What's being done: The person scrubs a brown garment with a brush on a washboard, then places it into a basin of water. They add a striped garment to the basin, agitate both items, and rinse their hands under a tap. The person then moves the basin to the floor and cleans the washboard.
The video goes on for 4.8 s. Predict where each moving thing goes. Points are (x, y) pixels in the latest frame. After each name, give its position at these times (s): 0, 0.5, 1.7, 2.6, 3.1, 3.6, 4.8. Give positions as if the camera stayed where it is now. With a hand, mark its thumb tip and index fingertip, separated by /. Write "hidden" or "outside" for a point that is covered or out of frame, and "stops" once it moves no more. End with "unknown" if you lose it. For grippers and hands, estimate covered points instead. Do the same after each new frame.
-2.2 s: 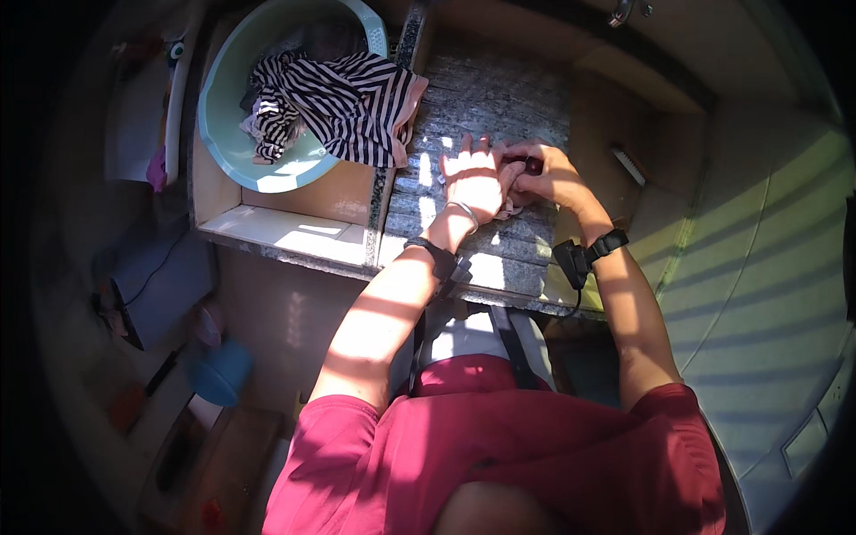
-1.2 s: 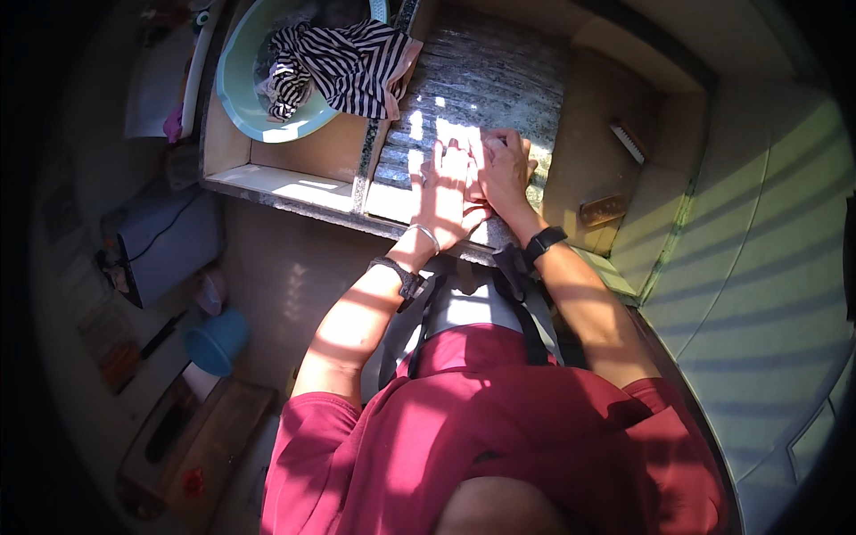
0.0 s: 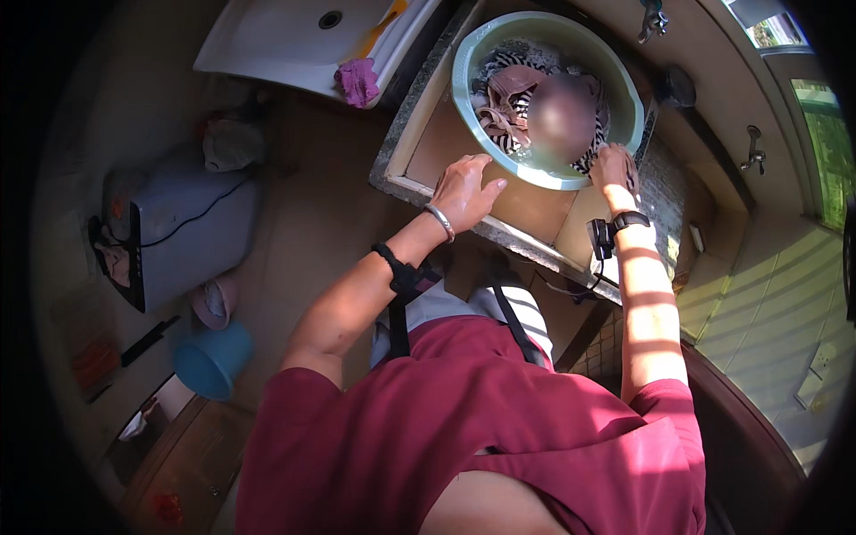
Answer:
pinkish-brown garment: (512, 94) (512, 94) (491, 99) (511, 65) (511, 65) (530, 54) (537, 97)
black and white striped garment: (568, 123) (556, 112) (533, 133) (539, 95) (539, 95) (539, 95) (550, 108)
small purple cloth: (357, 80) (357, 80) (357, 80) (353, 73) (583, 40) (761, 33) hidden
left hand: (499, 181)/(488, 153) (500, 110)/(505, 103) (510, 119)/(511, 116) (385, 101)/(364, 67) (558, 62)/(567, 42) (517, 60)/(507, 43) (513, 121)/(528, 110)
right hand: (594, 157)/(594, 153) (609, 112)/(611, 110) (554, 146)/(551, 132) (594, 164)/(597, 138) (611, 82)/(606, 27) (751, 42)/(759, 27) (557, 141)/(554, 131)

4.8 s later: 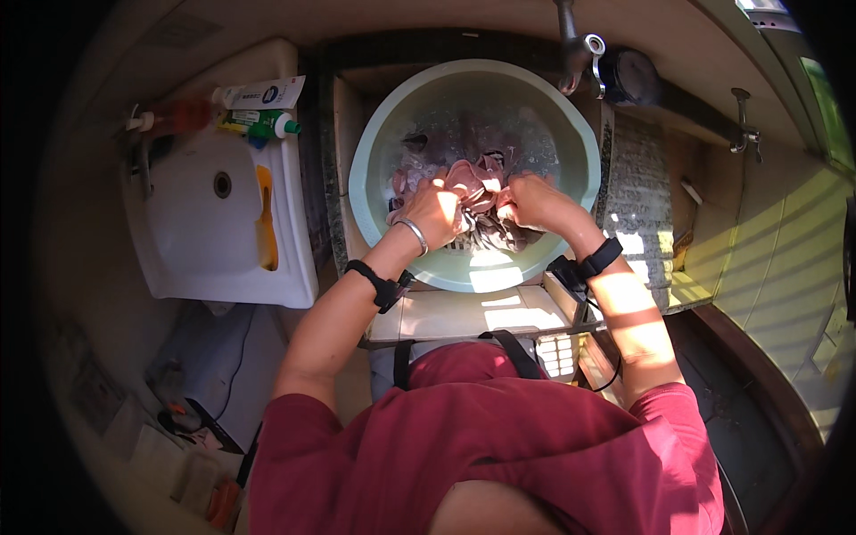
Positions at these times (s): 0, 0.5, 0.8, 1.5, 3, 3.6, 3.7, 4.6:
pinkish-brown garment: (468, 183) (452, 162) (433, 158) (450, 138) stops
black and white striped garment: (484, 230) (487, 214) (485, 207) (452, 190) stops
left hand: (455, 217)/(465, 191) (463, 196)/(462, 184) (466, 179)/(463, 162) (568, 75)/(577, 78) (563, 142)/(545, 98) (542, 117)/(552, 96) (549, 120)/(560, 106) (520, 127)/(517, 115)
right hand: (510, 214)/(503, 198) (503, 185)/(501, 182) (512, 155)/(505, 136) (585, 73)/(591, 44) (579, 87)/(525, 79) (551, 73)/(514, 58) (539, 78)/(512, 69) (516, 88)/(512, 87)

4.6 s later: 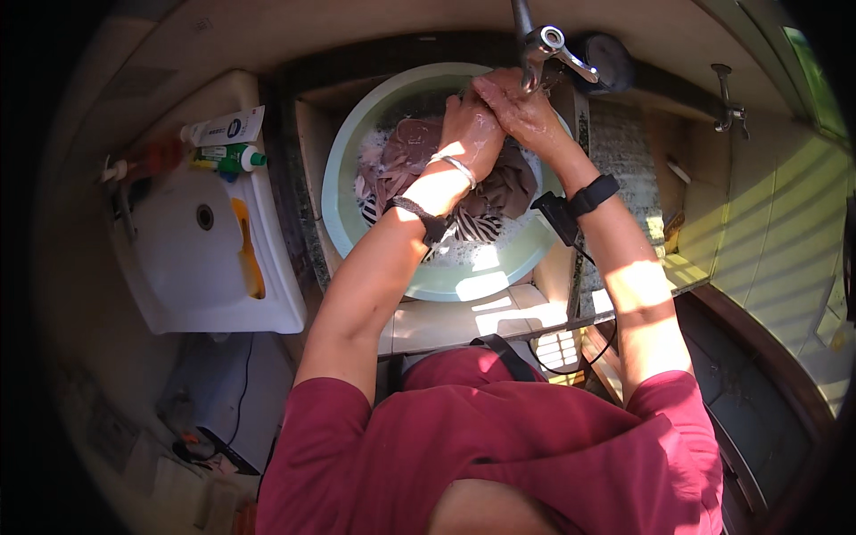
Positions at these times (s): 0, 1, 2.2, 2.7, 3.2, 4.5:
pinkish-brown garment: (405, 151) (405, 151) (414, 155) (430, 206) (443, 301) (430, 254)
black and white striped garment: (461, 223) (461, 223) (429, 204) (441, 256) (436, 339) (409, 297)
light green plastic basin: (448, 181) (448, 181) (447, 182) (458, 233) (459, 314) (434, 283)
left hand: (490, 126)/(486, 114) (528, 72)/(535, 75) (366, 247)/(371, 249) (342, 267)/(346, 270) (324, 327)/(330, 331) (349, 302)/(345, 307)
right hand: (477, 89)/(474, 87) (584, 119)/(573, 105) (524, 106)/(536, 98) (570, 184)/(581, 176) (587, 288)/(598, 262) (523, 279)/(535, 277)

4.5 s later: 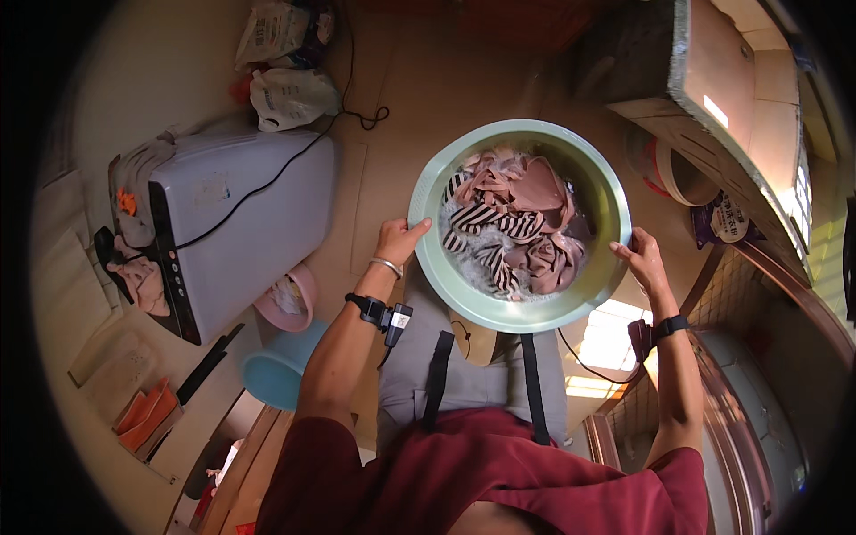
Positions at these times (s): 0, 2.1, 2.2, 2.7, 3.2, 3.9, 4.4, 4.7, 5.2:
pinkish-brown garment: (522, 183) (573, 150) stops
black and white striped garment: (490, 230) (551, 196) stops
light green plastic basin: (519, 225) (579, 189) stops
left hand: (427, 223)/(422, 231) (344, 318)/(343, 310) (341, 330)/(341, 322) (333, 339)/(334, 337) (345, 341)/(348, 337) (359, 298)/(362, 293) (367, 247)/(369, 236) (363, 242)/(365, 233) (352, 256)/(354, 246)
right hand: (611, 245)/(624, 248) (452, 258)/(464, 217) (449, 255)/(466, 218) (460, 184)/(486, 162) (405, 259)/(397, 227) (384, 171)/(387, 142) (405, 255)/(387, 231) (417, 193)/(416, 161) (407, 262)/(394, 232)

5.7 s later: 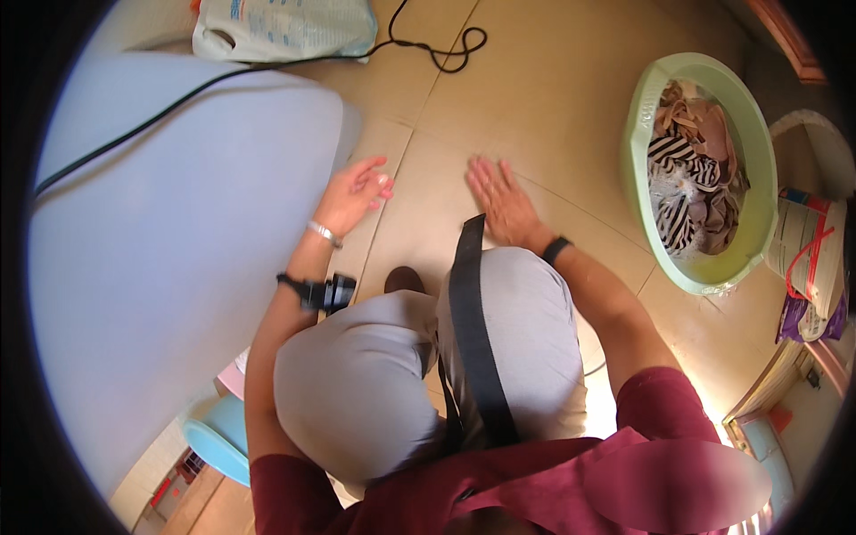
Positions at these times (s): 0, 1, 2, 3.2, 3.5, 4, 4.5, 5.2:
black power cord: (247, 71) outside hidden (133, 32) (148, 19) (139, 32) (159, 33) outside
left hand: (383, 175)/(380, 160) (158, 35)/outside unknown
right hand: (471, 214)/(483, 160) (426, 42)/(451, 10) (385, 192)/(378, 141) (437, 156)/(443, 105) (544, 116)/(579, 88) (573, 142)/(539, 130) (479, 227)/(482, 176) (555, 169)/(599, 147)

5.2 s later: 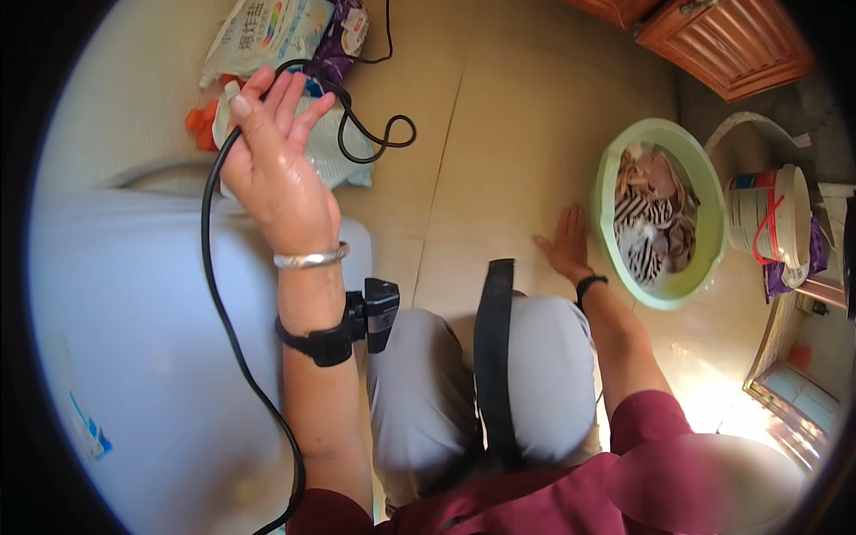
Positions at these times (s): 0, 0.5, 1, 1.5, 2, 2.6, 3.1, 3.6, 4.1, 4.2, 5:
black power cord: (249, 112) (246, 124) (271, 110) (264, 135) (259, 134) (253, 131) (271, 129) (268, 124) (248, 127) (245, 121) (273, 123)
left hand: (229, 91)/(271, 71) (209, 150)/(231, 112) (235, 134)/(254, 112) (235, 146)/(253, 121) (226, 147)/(245, 119) (214, 155)/(243, 125) (238, 142)/(262, 118) (232, 140)/(260, 115) (216, 128)/(244, 114) (221, 122)/(240, 113) (262, 111)/(269, 114)
right hand: (537, 240)/(568, 210) (438, 127)/(457, 96) (389, 189)/(372, 151) (449, 171)/(469, 133) (508, 152)/(534, 126) (424, 200)/(426, 155) (549, 111)/(585, 118) (431, 306)/(404, 281) (555, 280)/(584, 257) (571, 300)/(604, 291) (654, 357)/(622, 337)

